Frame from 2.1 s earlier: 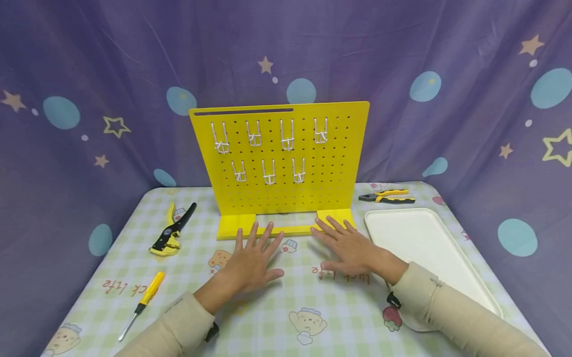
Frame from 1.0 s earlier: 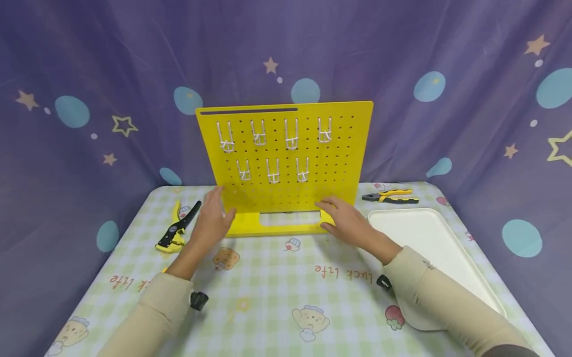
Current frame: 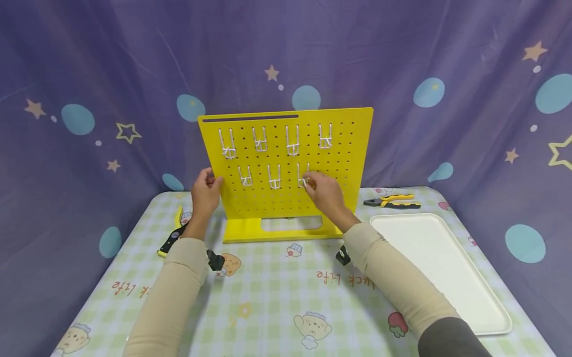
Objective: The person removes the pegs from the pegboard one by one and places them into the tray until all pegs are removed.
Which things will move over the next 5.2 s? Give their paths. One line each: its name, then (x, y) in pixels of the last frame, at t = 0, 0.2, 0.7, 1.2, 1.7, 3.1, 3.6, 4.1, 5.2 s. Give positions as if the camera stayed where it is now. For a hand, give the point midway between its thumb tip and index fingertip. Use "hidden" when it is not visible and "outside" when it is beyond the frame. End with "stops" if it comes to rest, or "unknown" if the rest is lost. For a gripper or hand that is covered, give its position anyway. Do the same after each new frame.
white wire peg hook: (303, 178) (304, 178) (303, 177) (305, 177) (340, 191) (386, 232) stops
right hand: (296, 181) (297, 180) (297, 180) (300, 179) (333, 194) (380, 233) (388, 219) (370, 191) (275, 185)

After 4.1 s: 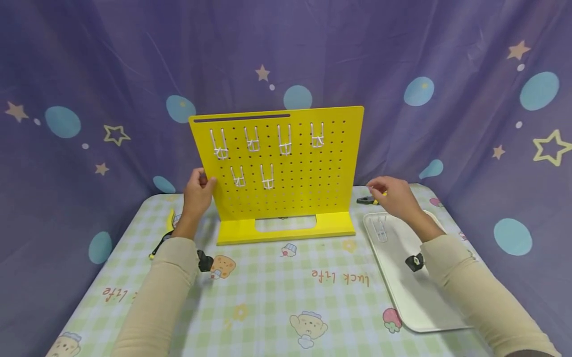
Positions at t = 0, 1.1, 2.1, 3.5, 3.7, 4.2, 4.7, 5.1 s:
white wire peg hook: (267, 179) (267, 179) (267, 180) (278, 181) (295, 184) (349, 190) (391, 197) (399, 217)
right hand: (362, 190) (268, 185) (260, 184) (273, 185) (288, 187) (342, 193) (386, 199) (394, 219)

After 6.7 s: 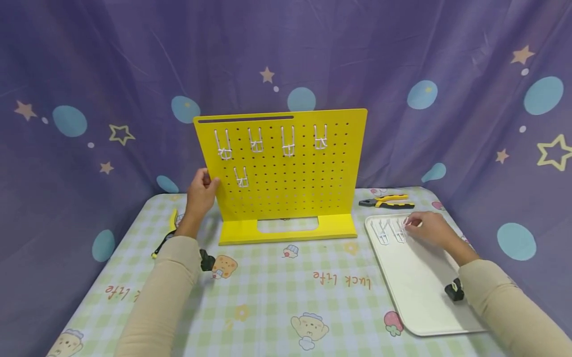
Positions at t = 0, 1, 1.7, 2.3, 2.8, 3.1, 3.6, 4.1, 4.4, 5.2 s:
white wire peg hook: (241, 178) (241, 178) (241, 178) (241, 179) (240, 181) (240, 180) (240, 180) (245, 182) (260, 184) (334, 189)
right hand: (399, 226) (338, 187) (251, 185) (234, 181) (233, 181) (233, 180) (233, 180) (239, 184) (255, 186) (325, 190)

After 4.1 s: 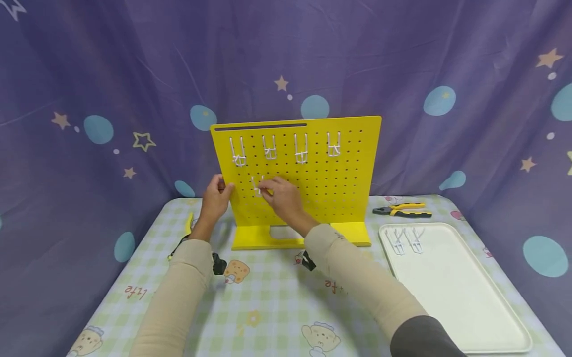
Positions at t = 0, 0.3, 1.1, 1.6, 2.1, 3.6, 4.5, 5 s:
white wire peg hook: (258, 187) (273, 190) (347, 196) (395, 200) (437, 207) (431, 239) stops
right hand: (253, 189) (267, 192) (338, 197) (388, 200) (429, 208) (426, 237) (415, 192) (366, 168)

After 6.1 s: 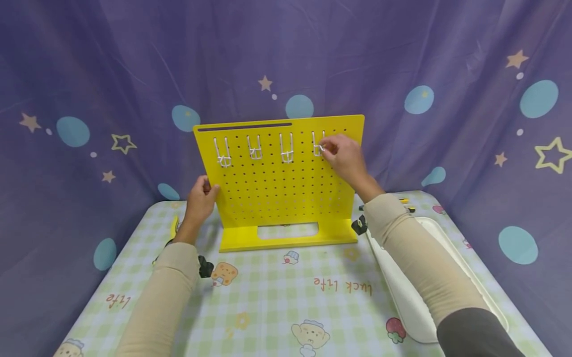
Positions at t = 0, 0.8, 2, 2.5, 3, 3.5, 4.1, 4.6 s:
white wire peg hook: (319, 146) (319, 145) (399, 177) (427, 196) (436, 220) (431, 233) stops
right hand: (314, 147) (314, 145) (392, 178) (421, 196) (429, 221) (427, 232) (426, 233) (434, 223)

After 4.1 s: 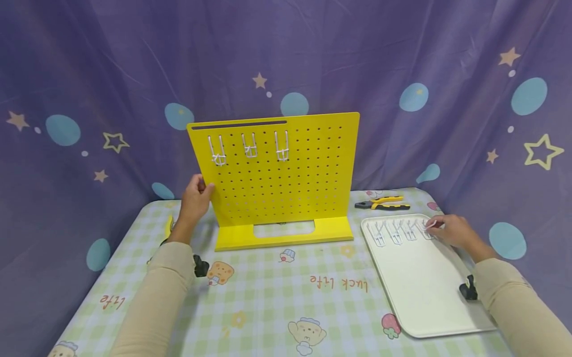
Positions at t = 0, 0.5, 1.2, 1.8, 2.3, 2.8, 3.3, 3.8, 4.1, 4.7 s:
white wire peg hook: (282, 149) (282, 149) (282, 149) (282, 149) (282, 149) (282, 149) (282, 148) (282, 148) (282, 147) (311, 167)
right hand: (420, 229) (428, 219) (401, 180) (338, 167) (302, 158) (279, 152) (274, 153) (274, 151) (275, 151) (303, 170)

